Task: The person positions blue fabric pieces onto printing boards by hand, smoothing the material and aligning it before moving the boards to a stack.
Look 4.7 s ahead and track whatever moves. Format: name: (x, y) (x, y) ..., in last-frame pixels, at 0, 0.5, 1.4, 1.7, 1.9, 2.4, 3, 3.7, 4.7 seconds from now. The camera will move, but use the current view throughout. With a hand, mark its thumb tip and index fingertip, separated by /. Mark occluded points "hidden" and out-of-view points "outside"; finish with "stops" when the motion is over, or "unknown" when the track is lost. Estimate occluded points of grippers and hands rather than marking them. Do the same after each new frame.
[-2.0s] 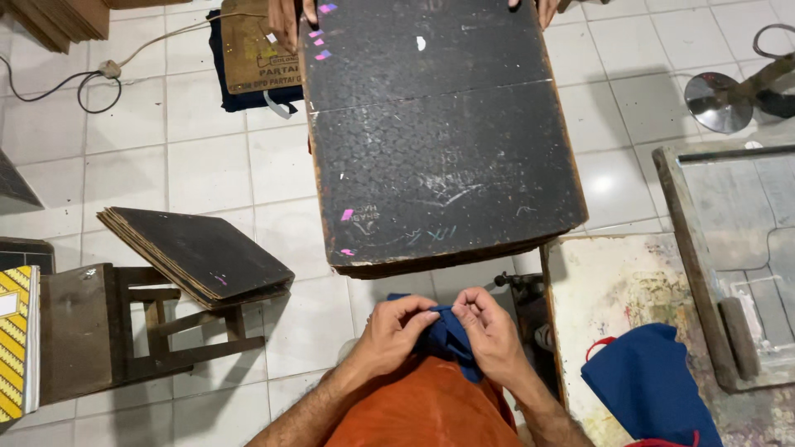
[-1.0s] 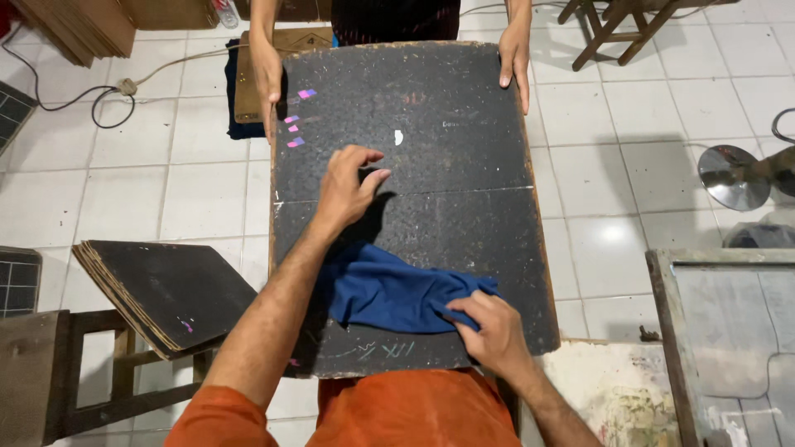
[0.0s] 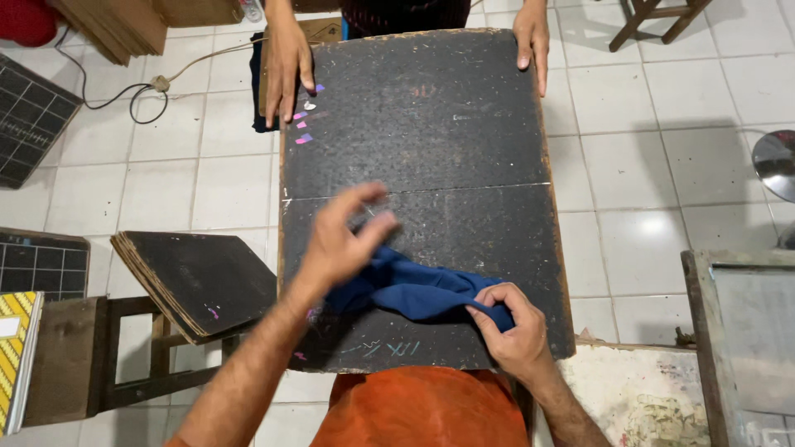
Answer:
blue fabric sleeve piece: (416, 291) (444, 366) (402, 242) (403, 243) (403, 228) outside (401, 97) (404, 110) (401, 127)
left hand: (391, 220)/(386, 190) (327, 376)/(348, 365) (307, 305)/(314, 301) (317, 299)/(311, 296) (306, 264)/(306, 248) outside (316, 146)/(310, 134) (315, 159)/(310, 135) (306, 185)/(296, 169)
right hand: (471, 307)/(486, 310) (616, 356)/(621, 365) (532, 301)/(512, 292) (511, 301)/(507, 283) (538, 254)/(531, 232) outside (508, 143)/(507, 136) (515, 158)/(515, 151) (512, 180)/(514, 173)

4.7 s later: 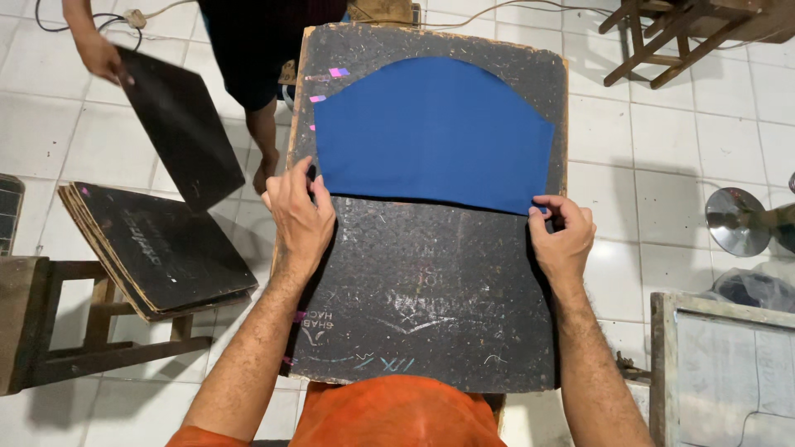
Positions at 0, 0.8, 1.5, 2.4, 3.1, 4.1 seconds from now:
left hand: (318, 180)/(311, 161) (380, 222)/(365, 189) (439, 220)/(436, 192) (318, 102)/(307, 100) (315, 102)/(305, 93) (291, 158)/(284, 158)
right hand: (531, 211)/(535, 204) (440, 239)/(445, 209) (544, 220)/(538, 215) (539, 124)/(552, 121) (565, 125)/(580, 131) (356, 185)/(349, 142)

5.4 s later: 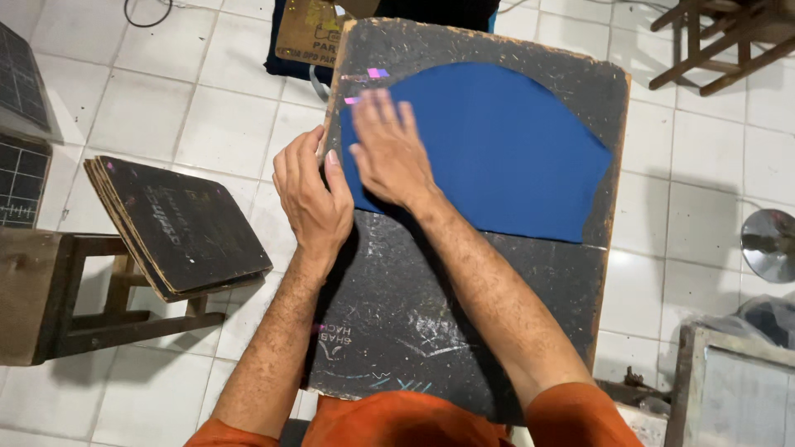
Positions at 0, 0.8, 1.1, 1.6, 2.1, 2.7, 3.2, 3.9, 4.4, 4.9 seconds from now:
left hand: (330, 152)/(323, 128) (505, 181)/(489, 124) (579, 236)/(603, 203) (593, 175)/(609, 144) (582, 271)/(607, 241) (499, 292)/(509, 239) (372, 310)/(351, 255) outside outside outside
right hand: (354, 148)/(355, 103) (567, 285)/(573, 263) (586, 250)/(596, 244) (599, 163)/(615, 152) (673, 244)/(678, 225) (587, 431)/(585, 419) outside outside outside outside

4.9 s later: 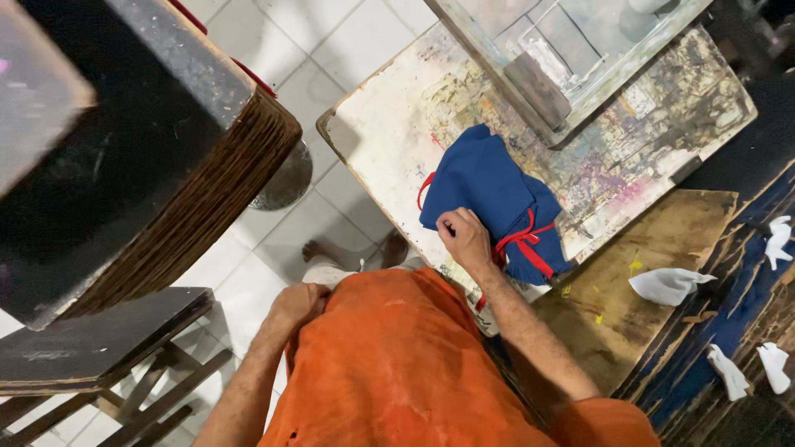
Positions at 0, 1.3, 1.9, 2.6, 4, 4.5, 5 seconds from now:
blue fabric sleeve piece: (479, 186) (151, 303) (95, 255) outside outside outside outside
left hand: (325, 300)/(331, 296) (71, 343)/(94, 332) outside outside unknown
right hand: (439, 224)/(439, 222) (132, 297)/(132, 302) (61, 202)/(73, 209) (90, 12)/(73, 26) outside outside outside

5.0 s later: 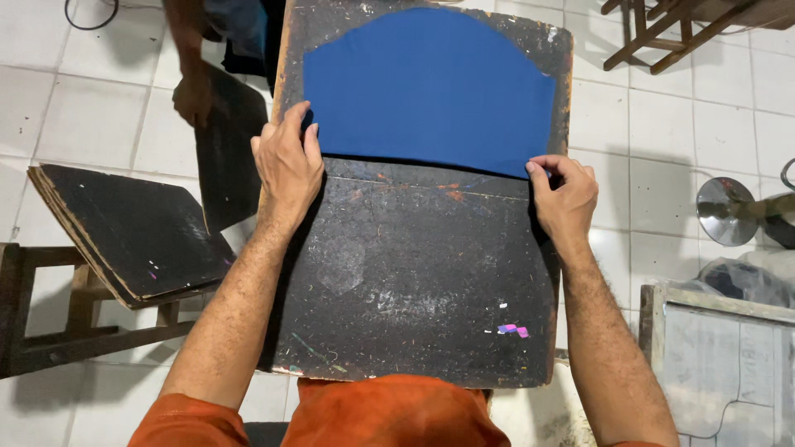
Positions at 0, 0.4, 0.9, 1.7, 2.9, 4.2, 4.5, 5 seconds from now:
blue fabric sleeve piece: (429, 94) (428, 109) (428, 112) stops
left hand: (315, 125)/(309, 104) (314, 143)/(311, 124) (314, 148)/(311, 130) (409, 181)/(406, 182) (475, 197)/(473, 185) (334, 92)/(315, 73) (319, 68)/(300, 69) (310, 66)/(294, 59)
right hand: (528, 165)/(533, 163) (527, 182)/(534, 182) (528, 187)/(535, 188) (460, 189)/(452, 190) (532, 199)/(533, 193) (546, 123)/(565, 107) (542, 102)/(551, 104) (539, 100)/(554, 107)

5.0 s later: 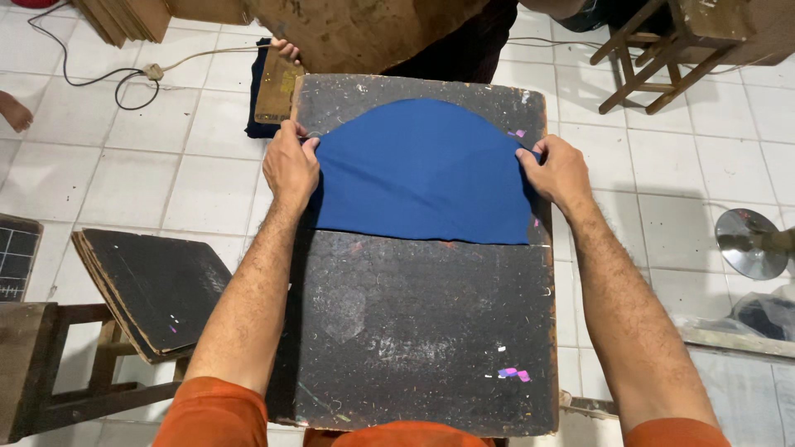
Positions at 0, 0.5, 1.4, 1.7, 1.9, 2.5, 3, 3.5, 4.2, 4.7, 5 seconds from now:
left hand: (315, 140)/(301, 135) (316, 145)/(299, 133) (288, 144)/(281, 135) (281, 145)/(279, 142) (311, 147)/(296, 146) (300, 141)/(297, 140) (294, 146)/(295, 137) (361, 172)/(335, 140) (396, 211)/(374, 168) (451, 279)/(457, 235) (457, 236)/(462, 209)
right hand: (519, 156)/(534, 160) (551, 150)/(563, 149) (295, 197)/(292, 157) (334, 213)/(332, 193) (325, 237)/(324, 220) (309, 218)/(314, 219) (308, 217)/(312, 218) (373, 167)/(369, 141) (420, 255)/(414, 217) (528, 256)/(530, 240) (516, 242)/(531, 241)

